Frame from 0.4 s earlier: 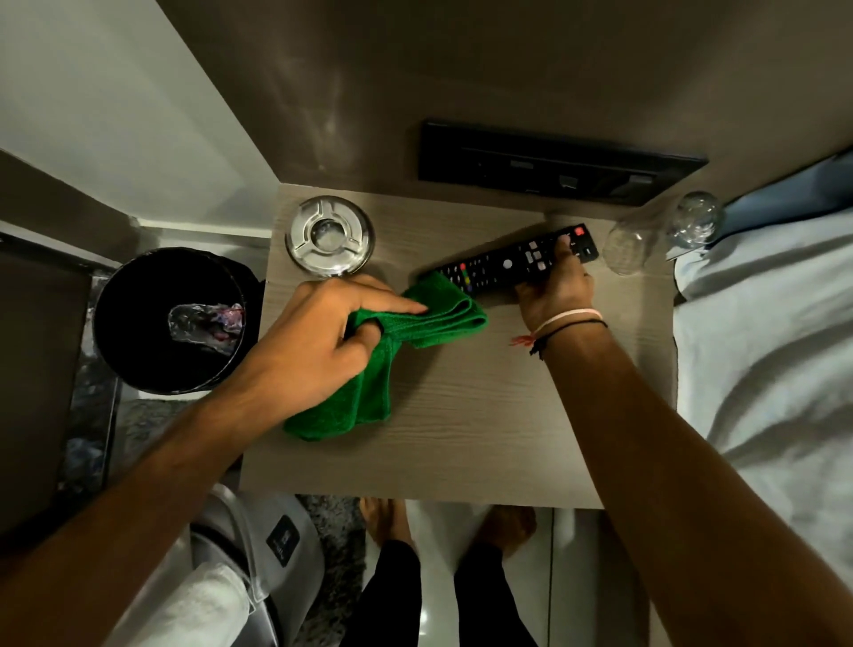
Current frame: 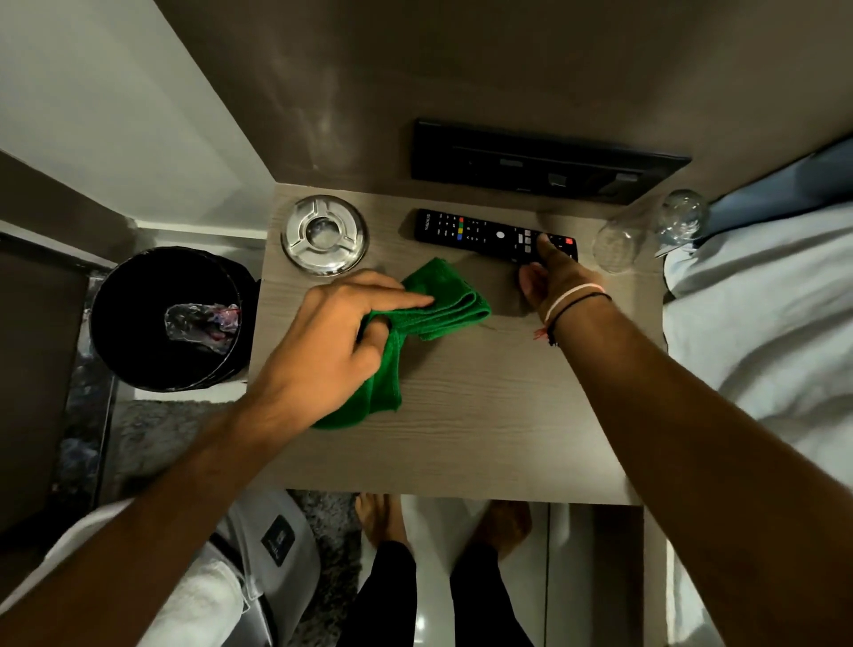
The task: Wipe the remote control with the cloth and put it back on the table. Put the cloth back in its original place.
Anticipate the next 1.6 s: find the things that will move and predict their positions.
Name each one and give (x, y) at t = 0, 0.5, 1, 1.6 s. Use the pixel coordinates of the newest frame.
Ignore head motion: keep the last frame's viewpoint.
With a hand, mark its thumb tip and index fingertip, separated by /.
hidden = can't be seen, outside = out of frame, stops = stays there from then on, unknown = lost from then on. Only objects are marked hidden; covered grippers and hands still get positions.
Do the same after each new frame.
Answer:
green cloth: (393, 336) (421, 342) (223, 484) outside
left hand: (376, 322)/(430, 294) (427, 368)/(403, 277) (230, 562)/(219, 483) outside
right hand: (538, 241)/(539, 254) (438, 290)/(427, 282) (206, 352)/(219, 336) outside

